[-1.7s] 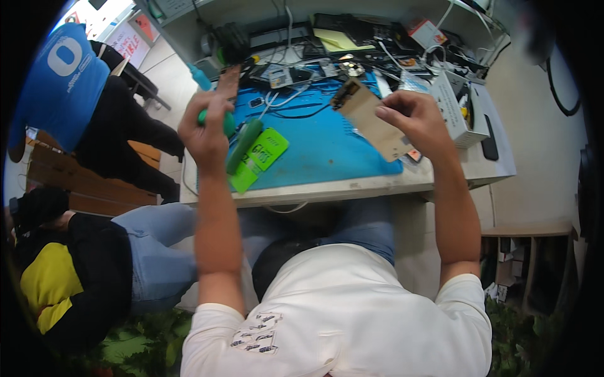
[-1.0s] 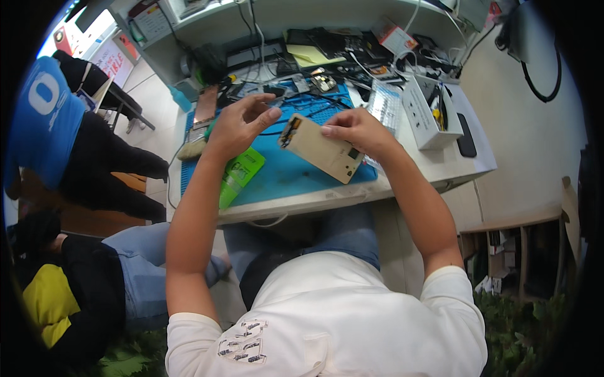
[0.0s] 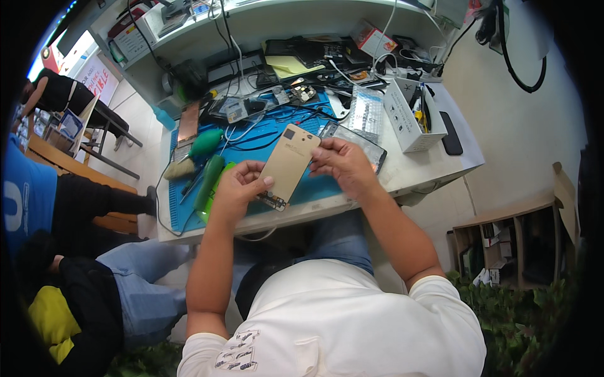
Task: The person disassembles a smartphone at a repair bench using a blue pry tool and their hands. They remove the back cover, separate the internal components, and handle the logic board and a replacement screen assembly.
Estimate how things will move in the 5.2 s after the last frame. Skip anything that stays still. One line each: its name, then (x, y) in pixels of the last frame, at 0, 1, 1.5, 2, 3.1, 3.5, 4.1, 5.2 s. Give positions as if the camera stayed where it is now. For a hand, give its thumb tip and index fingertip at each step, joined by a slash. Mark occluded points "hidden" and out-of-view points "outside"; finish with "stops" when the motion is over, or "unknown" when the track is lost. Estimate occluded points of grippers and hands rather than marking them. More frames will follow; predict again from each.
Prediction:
gold-backed phone screen: (286, 166) (259, 180) (243, 170) (231, 164) (234, 161) (254, 155) (256, 154) (278, 153)
black phone screen with grey backing: (360, 148) (349, 146) (314, 156) (280, 143) (283, 152) (283, 152) (282, 150) (276, 153)
left hand: (270, 180)/(269, 168) (257, 189)/(261, 173) (242, 176)/(249, 162) (236, 169)/(236, 159) (249, 179)/(237, 156) (265, 180)/(256, 155) (267, 179)/(257, 158) (284, 186)/(269, 156)
right hand: (315, 151)/(311, 148) (361, 168)/(373, 142) (347, 165)/(331, 131) (299, 141)/(286, 94) (299, 126)/(277, 132) (306, 123)/(278, 130) (301, 125)/(276, 130) (290, 135)/(281, 135)

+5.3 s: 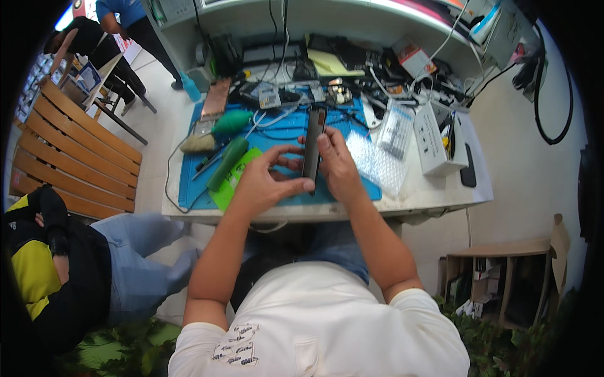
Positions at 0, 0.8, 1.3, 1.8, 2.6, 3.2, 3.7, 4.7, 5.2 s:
black phone screen with grey backing: (314, 147) (310, 141) (317, 139) (313, 149) (312, 153) (303, 149) (307, 151) (295, 152) (293, 153)
left hand: (311, 185)/(298, 151) (320, 194)/(299, 144) (303, 177)/(299, 150) (299, 202)/(301, 121) (302, 200)/(300, 121) (308, 188)/(304, 133) (290, 142)/(288, 121) (280, 151)/(275, 142) (277, 147)/(273, 133)
right hand: (323, 137)/(312, 131) (318, 146)/(312, 133) (340, 117)/(316, 127) (336, 123)/(298, 129) (333, 126)/(298, 132) (322, 126)/(299, 136) (321, 136)/(304, 137) (321, 142)/(320, 134) (314, 146)/(314, 138)

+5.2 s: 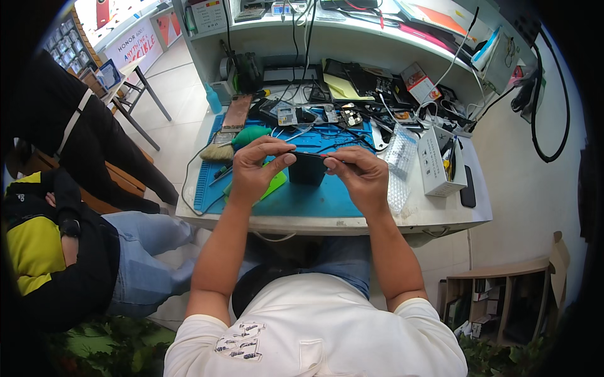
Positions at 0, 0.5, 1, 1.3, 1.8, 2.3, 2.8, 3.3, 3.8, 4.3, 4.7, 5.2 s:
black phone screen with grey backing: (308, 168) (309, 165) (309, 160) (307, 152) (303, 148) (303, 140) (298, 134) (294, 131) (294, 132) (281, 130) (269, 114) (267, 123)
left hand: (294, 161)/(291, 149) (294, 155)/(293, 146) (299, 143)/(297, 135) (292, 120)/(290, 118) (280, 118)/(278, 117) (275, 115)/(271, 116) (273, 114)/(266, 118) (269, 114)/(263, 118) (269, 116)/(266, 116) (268, 118)/(258, 107) (248, 98)/(245, 102) (237, 105)/(238, 101)
right hand: (328, 162)/(328, 155) (328, 155)/(328, 151) (329, 140)/(328, 139) (326, 146)/(325, 168) (323, 150)/(321, 175) (314, 154)/(306, 176) (326, 140)/(328, 155) (317, 135)/(321, 150) (316, 136)/(320, 152) (309, 136)/(313, 151) (292, 114)/(294, 131) (284, 143)/(290, 160)

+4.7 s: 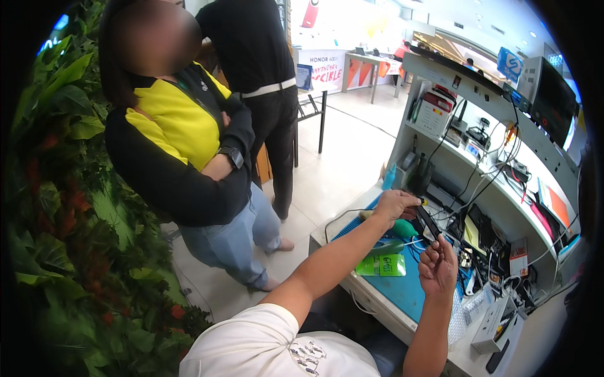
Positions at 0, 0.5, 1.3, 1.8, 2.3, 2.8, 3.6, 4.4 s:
black phone screen with grey backing: (428, 223) (423, 228) (411, 238) (414, 246) (424, 280) (425, 290) (424, 286) (422, 286)
left hand: (419, 200)/(415, 201) (412, 200)/(412, 197) (395, 206)/(395, 206) (402, 219)/(405, 218) (411, 259)/(410, 253) (410, 278)/(420, 266) (417, 282)/(422, 274) (415, 280)/(420, 273)
right hand: (444, 235)/(438, 247) (427, 250)/(422, 263) (426, 260)/(423, 261) (423, 271)/(426, 272) (436, 304)/(439, 304) (440, 308)/(443, 308) (429, 293)/(433, 294) (429, 295)/(432, 296)

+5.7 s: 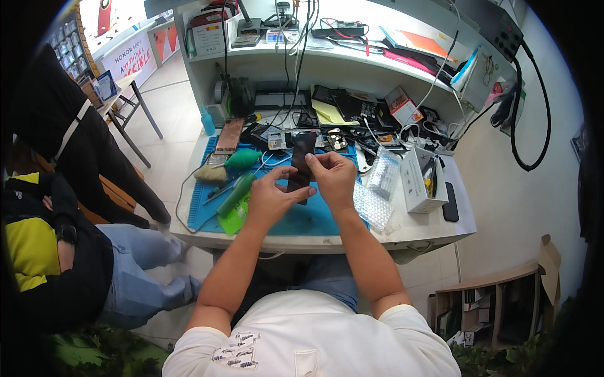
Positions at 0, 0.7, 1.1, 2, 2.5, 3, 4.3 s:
black phone screen with grey backing: (302, 168) (311, 193) (311, 205) (310, 208) (306, 209) stops
copper-backed phone screen: (229, 135) (229, 135) (229, 135) (229, 135) (229, 135) (231, 127) (215, 130)
left hand: (311, 192)/(295, 174) (288, 209)/(296, 190) (294, 212)/(296, 200) (298, 213)/(302, 206) (220, 138)/(218, 134) (237, 141)/(224, 136) (208, 156)/(205, 141)
right hand: (310, 154)/(310, 160) (325, 197)/(324, 186) (324, 208)/(327, 202) (318, 213)/(319, 207) (321, 212)/(320, 206) (319, 216)/(319, 210) (321, 215)/(321, 211)

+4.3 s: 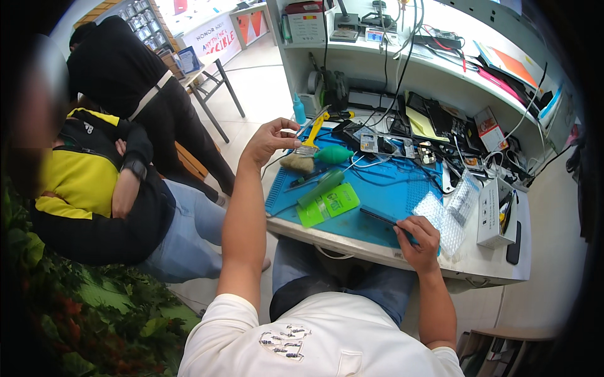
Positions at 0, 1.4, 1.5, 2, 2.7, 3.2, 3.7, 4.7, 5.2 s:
black phone screen with grey backing: (386, 221) (385, 218) (386, 218) (381, 214) (382, 214) (379, 213) (379, 214) (375, 182) (373, 191)
copper-backed phone screen: (312, 121) (334, 132) (340, 136) (340, 136) (340, 136) (340, 136) (340, 136) hidden hidden
left hand: (299, 145)/(298, 129) (329, 137)/(320, 127) (338, 160)/(335, 146) (358, 216)/(364, 205) (372, 219)/(378, 210) (372, 216)/(374, 206) (368, 218)/(370, 208) (376, 188)/(375, 170) (378, 191)/(372, 177)
right hand: (400, 228)/(402, 224) (396, 229)/(399, 223) (396, 229)/(399, 222) (397, 228)/(400, 221) (392, 225)/(395, 220) (391, 223)/(395, 218) (392, 224)/(393, 217) (395, 198)/(390, 193) (391, 197)/(382, 207)

